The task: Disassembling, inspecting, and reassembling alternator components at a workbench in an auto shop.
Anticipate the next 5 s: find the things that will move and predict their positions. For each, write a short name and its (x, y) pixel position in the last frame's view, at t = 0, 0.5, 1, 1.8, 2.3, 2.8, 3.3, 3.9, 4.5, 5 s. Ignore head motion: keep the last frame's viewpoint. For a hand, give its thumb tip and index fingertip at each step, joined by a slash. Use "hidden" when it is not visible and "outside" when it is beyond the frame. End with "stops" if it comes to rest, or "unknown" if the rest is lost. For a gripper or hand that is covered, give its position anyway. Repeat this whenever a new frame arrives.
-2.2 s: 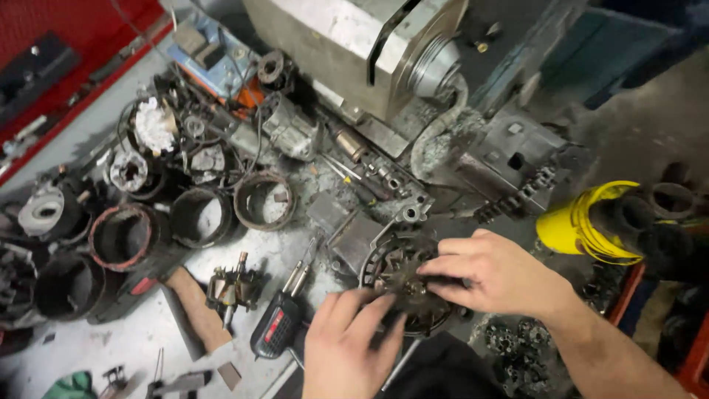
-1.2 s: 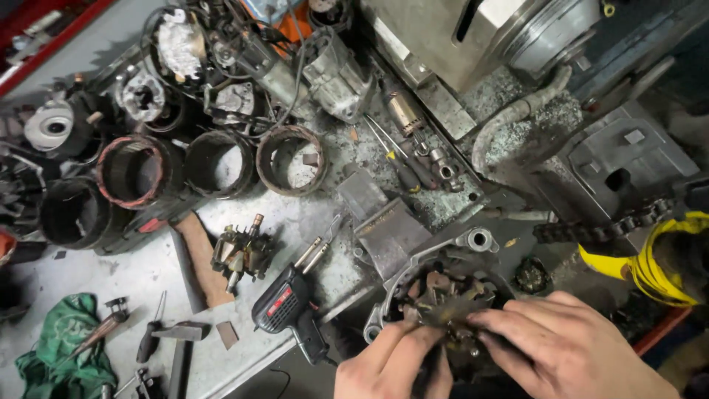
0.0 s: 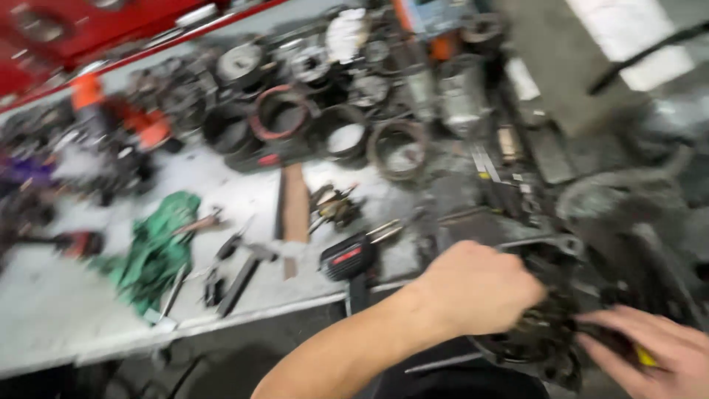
black-handled screwdriver: (230, 245) (230, 245) (215, 249) (635, 332) (615, 344) (602, 334) (589, 324) (554, 331) (605, 344) (646, 355)
left hand: (513, 307)/(511, 305) (374, 249)/(368, 233) (219, 260)/(205, 254) (483, 354)/(465, 296) (508, 386)/(476, 291) (512, 387)/(478, 289) (510, 391)/(478, 292) (513, 391)/(478, 290) (514, 392)/(479, 289) (507, 385)/(472, 287)

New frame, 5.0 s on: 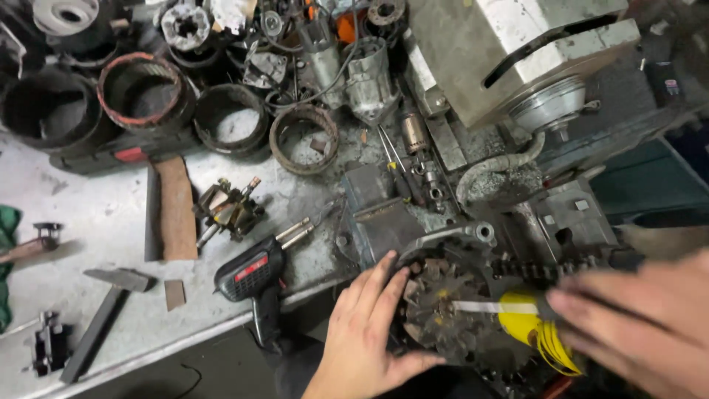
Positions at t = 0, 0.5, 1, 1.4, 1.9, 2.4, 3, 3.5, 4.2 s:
black-handled screwdriver: (543, 308) (512, 351) (480, 362) (545, 359) (502, 248) (452, 273) (453, 283) (462, 277) (511, 322)
right hand: (579, 333)/(554, 302) (535, 377)/(517, 350) (533, 373)/(515, 361) (612, 347)/(578, 340) (490, 278)/(497, 211) (439, 295)/(432, 251) (438, 303)/(432, 263) (441, 297)/(447, 254) (478, 329)/(506, 304)

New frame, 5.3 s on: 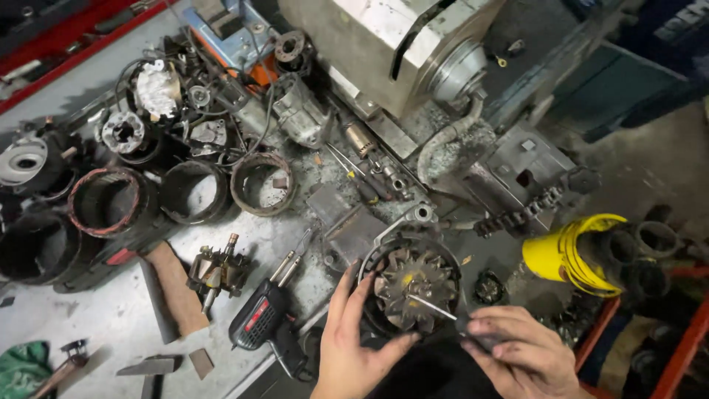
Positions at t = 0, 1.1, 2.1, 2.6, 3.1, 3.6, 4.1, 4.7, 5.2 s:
black-handled screwdriver: (470, 326) (564, 260) (461, 237) (417, 263) (415, 267) (450, 246) (488, 232) (510, 241) (500, 244)
alternator rotor with fan: (415, 289) (415, 289) (415, 289) (415, 289) (415, 289) (415, 289) (415, 289) (409, 275) (410, 276)
left hand: (411, 338)/(368, 274) (253, 320)/(244, 304) (426, 325)/(349, 271) (430, 327)/(348, 273) (429, 329)/(351, 273) (429, 327)/(355, 270) (431, 325)/(350, 280) (421, 291)/(403, 275) (415, 299)/(405, 271)
right hand: (468, 347)/(505, 344) (554, 262)/(613, 267) (461, 247)/(476, 187) (409, 287)/(390, 256) (407, 289)/(385, 263) (444, 273)/(435, 232) (478, 261)/(487, 217) (499, 259)/(516, 220) (489, 262)/(505, 226)

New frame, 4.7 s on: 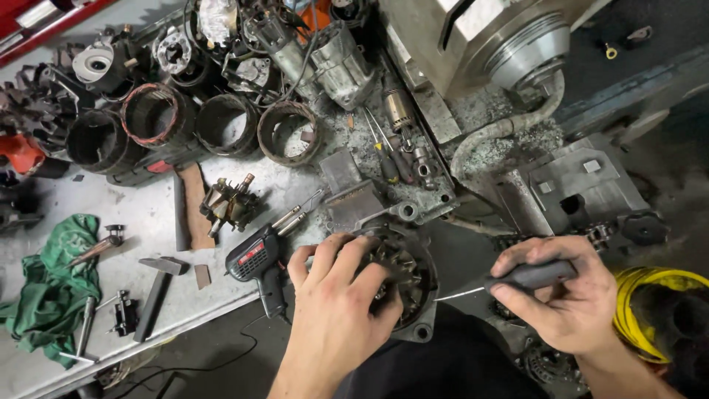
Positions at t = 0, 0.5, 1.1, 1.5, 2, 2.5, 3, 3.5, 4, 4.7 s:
black-handled screwdriver: (521, 278) (510, 277) (520, 291) (523, 286) (461, 273) (444, 280) (440, 269) (485, 270) (511, 314) outside
alternator rotor with fan: (390, 277) (389, 278) (391, 276) (396, 277) (381, 286) (381, 286) (381, 286) (381, 286) (381, 308) (381, 299)
left hand: (396, 297)/(382, 275) (386, 303)/(384, 273) (403, 295)/(382, 278) (399, 294)/(374, 278) (349, 317)/(324, 280) (337, 316)/(319, 297) (345, 299)/(332, 276) (326, 296)/(317, 287) (348, 314)/(367, 289) (358, 307)/(372, 287)
right hand: (501, 292)/(536, 258) (490, 291)/(523, 259) (499, 302)/(532, 272) (499, 298)/(534, 270) (445, 287)/(472, 250) (437, 301)/(473, 273) (428, 281)/(463, 244) (469, 284)/(500, 241) (481, 312)/(545, 296) outside

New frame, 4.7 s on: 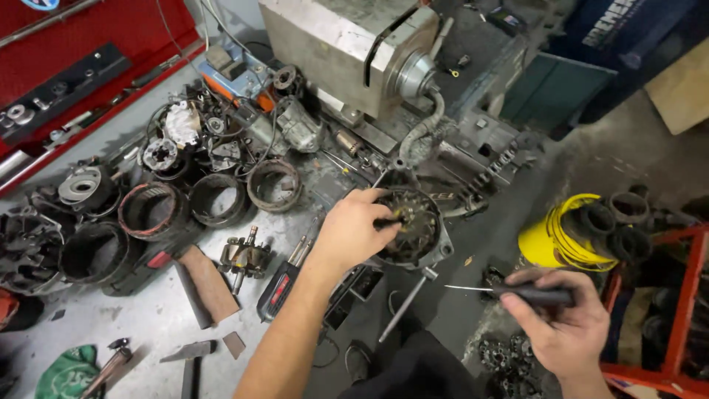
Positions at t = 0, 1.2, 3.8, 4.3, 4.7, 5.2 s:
black-handled screwdriver: (523, 294) (538, 326) hidden hidden hidden hidden
left hand: (397, 233)/(398, 217) (362, 294)/(353, 288) unknown
right hand: (512, 299)/(545, 282) (531, 333)/(550, 319) outside/(414, 375) (382, 348)/(383, 305) (376, 354)/(378, 318) (383, 363)/(374, 319)

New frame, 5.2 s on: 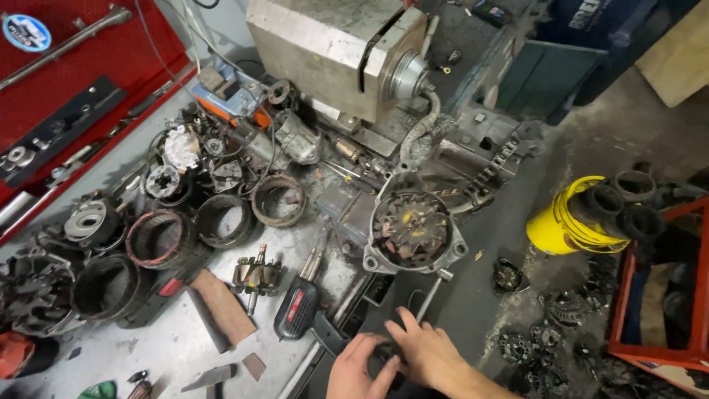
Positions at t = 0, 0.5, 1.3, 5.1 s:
green rag: (97, 391) (97, 391) (97, 391) outside
left hand: (394, 360)/(385, 340) (417, 375)/(410, 357) (403, 377)/(399, 360) outside
right hand: (402, 367)/(389, 323) (405, 369)/(389, 326) (411, 365)/(383, 314) outside

